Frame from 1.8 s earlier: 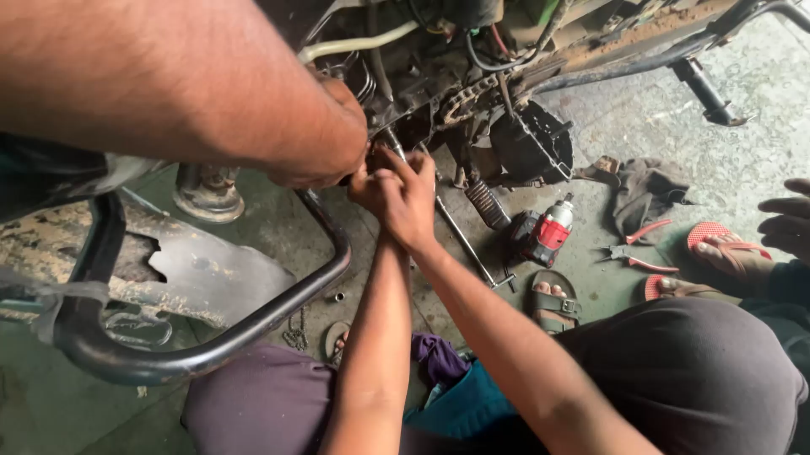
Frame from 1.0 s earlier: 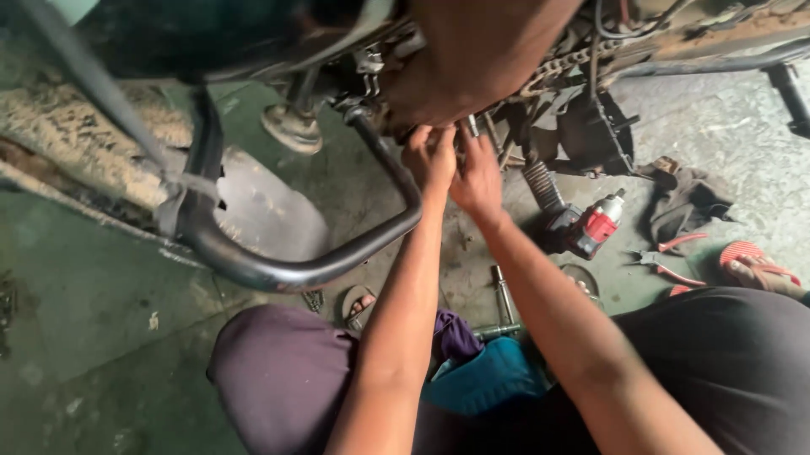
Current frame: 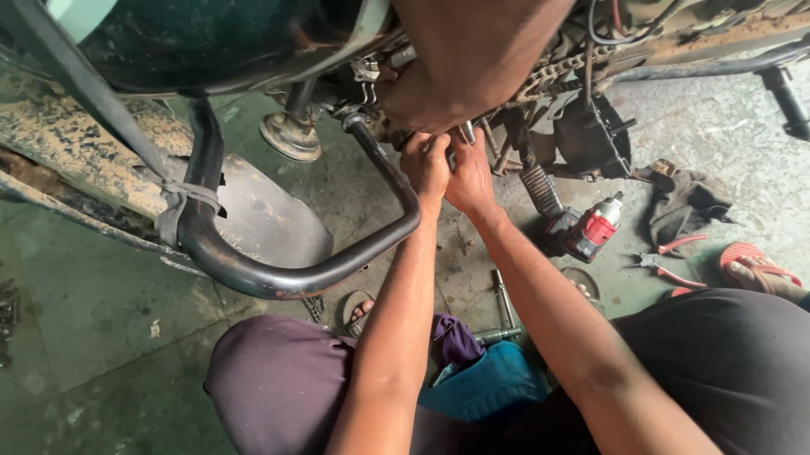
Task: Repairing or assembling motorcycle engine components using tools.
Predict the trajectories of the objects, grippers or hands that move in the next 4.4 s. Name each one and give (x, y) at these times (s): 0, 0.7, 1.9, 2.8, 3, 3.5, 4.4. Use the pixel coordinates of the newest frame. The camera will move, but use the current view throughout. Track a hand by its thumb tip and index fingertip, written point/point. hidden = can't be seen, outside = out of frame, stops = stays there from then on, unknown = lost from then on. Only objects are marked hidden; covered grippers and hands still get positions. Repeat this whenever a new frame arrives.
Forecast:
left hand: (443, 135)/(443, 138) (455, 115)/(454, 120) (438, 133)/(423, 111) (448, 143)/(452, 139) (446, 140)/(445, 152) (441, 144)/(443, 149) (445, 151)/(450, 150)
right hand: (431, 153)/(439, 127) (444, 143)/(443, 135) (434, 147)/(436, 122) (443, 151)/(451, 120) (445, 157)/(454, 120) (448, 168)/(459, 128) (446, 164)/(451, 147)

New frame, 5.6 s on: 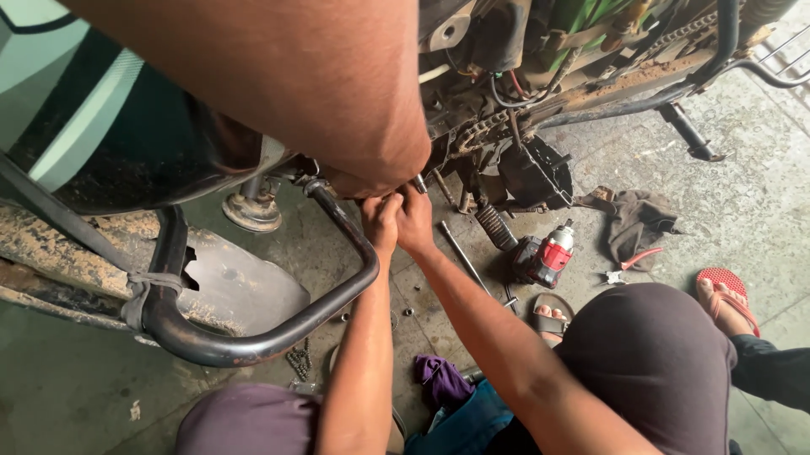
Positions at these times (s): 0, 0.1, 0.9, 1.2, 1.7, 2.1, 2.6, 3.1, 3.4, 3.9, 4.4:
left hand: (396, 196)/(399, 194) (398, 196)/(399, 191) (406, 194)/(400, 176) (402, 186)/(399, 180) (408, 198)/(392, 172) (418, 203)/(398, 190) (372, 275)/(359, 262) (317, 208)/(315, 189) (344, 194)/(338, 186) (370, 270)/(361, 268) (425, 364)/(414, 351)
right hand: (390, 195)/(391, 185) (389, 196)/(391, 185) (393, 197)/(393, 178) (404, 190)/(402, 183) (414, 172)/(405, 157) (400, 163)/(403, 154) (407, 165)/(407, 176) (410, 163)/(404, 180) (416, 170)/(419, 162) (389, 228)/(384, 226) (454, 333)/(435, 316)

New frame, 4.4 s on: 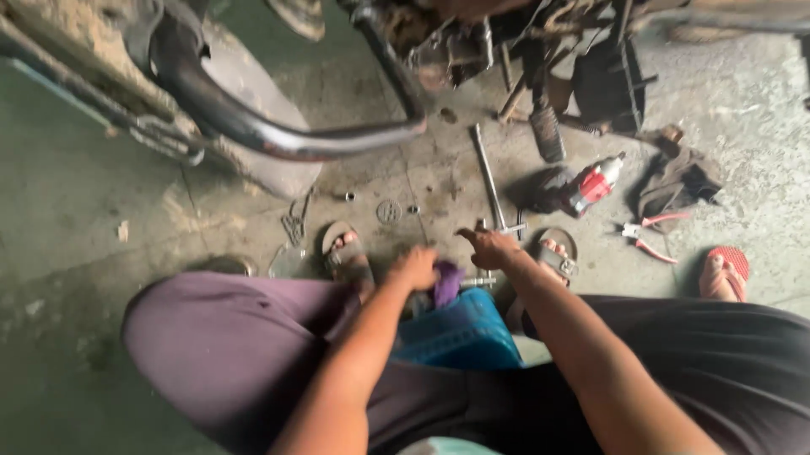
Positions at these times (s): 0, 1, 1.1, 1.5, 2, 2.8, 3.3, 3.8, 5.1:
thin metal rod: hidden (516, 78) (515, 82) (516, 84) (513, 59) (513, 60) (503, 62) (504, 63) (516, 63)
left hand: (436, 281)/(428, 265) (492, 80)/(485, 68) (502, 73)/(491, 64) (504, 74)/(504, 76) (495, 56)/(501, 51) (496, 56)/(497, 57) (489, 58)/(491, 62) (496, 54)/(494, 63) (504, 49)/(494, 36)
right hand: (476, 259)/(461, 238) (511, 114)/(495, 139) (509, 110)/(492, 136) (512, 116)/(510, 120) (502, 82)/(506, 57) (503, 91)/(507, 63) (501, 87)/(505, 58) (498, 94)/(502, 61) (498, 91)/(499, 68)

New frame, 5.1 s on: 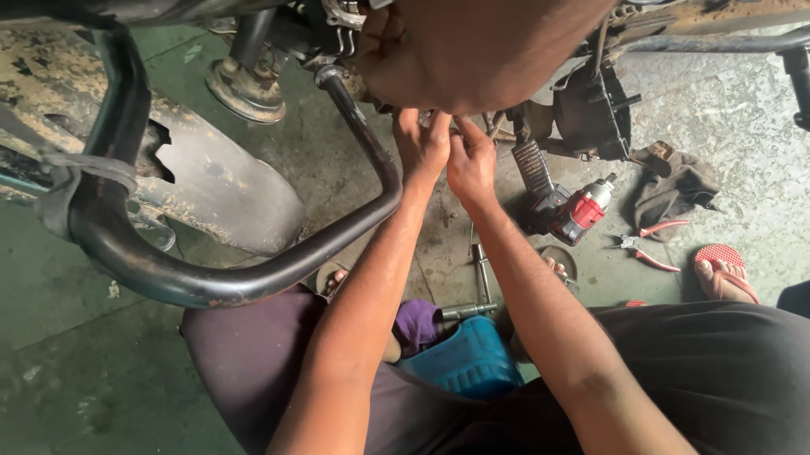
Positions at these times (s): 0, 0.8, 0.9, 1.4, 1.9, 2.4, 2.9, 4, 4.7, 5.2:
thin metal rod: (454, 128) (447, 187) (446, 194) (442, 230) stops
left hand: (450, 100)/(440, 86) (448, 124)/(436, 92) (442, 118)/(442, 104) (452, 102)/(447, 89) (448, 106)/(446, 94) (443, 104)/(442, 90) (441, 102)/(443, 94) (448, 111)/(420, 85) (436, 105)/(424, 81) (442, 107)/(443, 99)
right hand: (453, 134)/(453, 110) (430, 103)/(440, 86) (435, 97)/(445, 83) (441, 93)/(449, 83) (441, 98)/(444, 93) (439, 98)/(453, 82) (443, 95)/(455, 85) (438, 101)/(449, 91) (440, 99)/(446, 90) (434, 100)/(441, 90)

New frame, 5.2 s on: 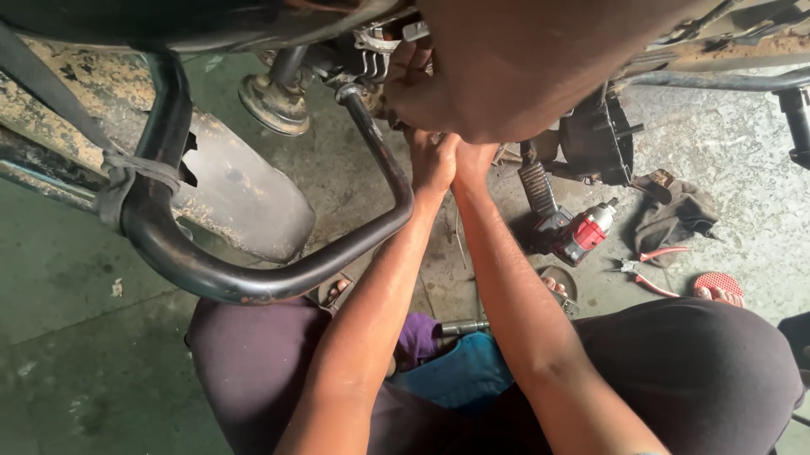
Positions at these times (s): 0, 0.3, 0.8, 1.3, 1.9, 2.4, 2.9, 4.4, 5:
left hand: (461, 123)/(463, 115) (461, 124)/(462, 117) (465, 127)/(462, 117) (455, 135)/(446, 103) (464, 128)/(437, 103) (455, 132)/(445, 122) (449, 129)/(438, 98) (468, 119)/(451, 93) (446, 120)/(444, 115)
right hand: (452, 115)/(459, 106) (459, 114)/(473, 103) (454, 117)/(467, 108) (446, 131)/(455, 118) (452, 123)/(459, 111) (446, 134)/(453, 118) (456, 131)/(467, 117) (455, 106)/(454, 89) (464, 109)/(493, 89)

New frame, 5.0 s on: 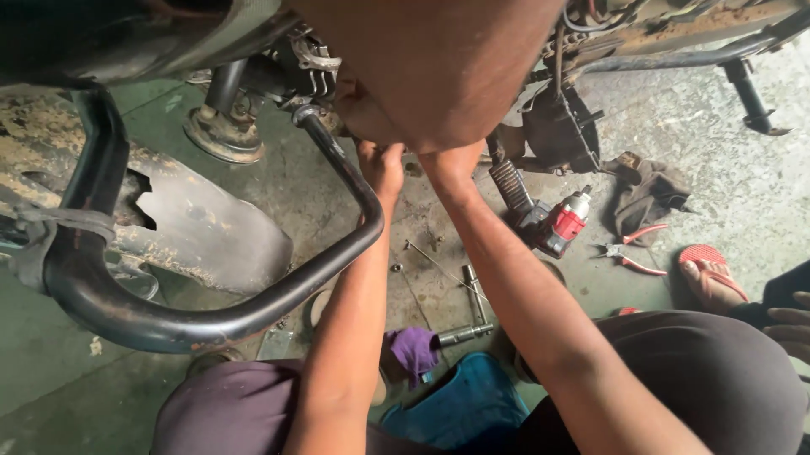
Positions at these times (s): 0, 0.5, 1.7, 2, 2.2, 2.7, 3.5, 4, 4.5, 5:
left hand: (400, 137)/(399, 131) (390, 143)/(389, 122) (407, 118)/(380, 105) (362, 144)/(340, 128) (347, 169)/(328, 152) (396, 134)/(376, 112) (393, 139)/(391, 120) (387, 152)/(378, 129) (390, 145)/(396, 120) (364, 150)/(374, 122)
right hand: (416, 124)/(442, 101) (434, 121)/(434, 114) outside/(416, 15) (424, 105)/(430, 97) (430, 105)/(435, 97) (394, 149)/(425, 114) (391, 147)/(413, 112) (385, 141)/(416, 103) (388, 139)/(419, 96) (384, 140)/(393, 116)

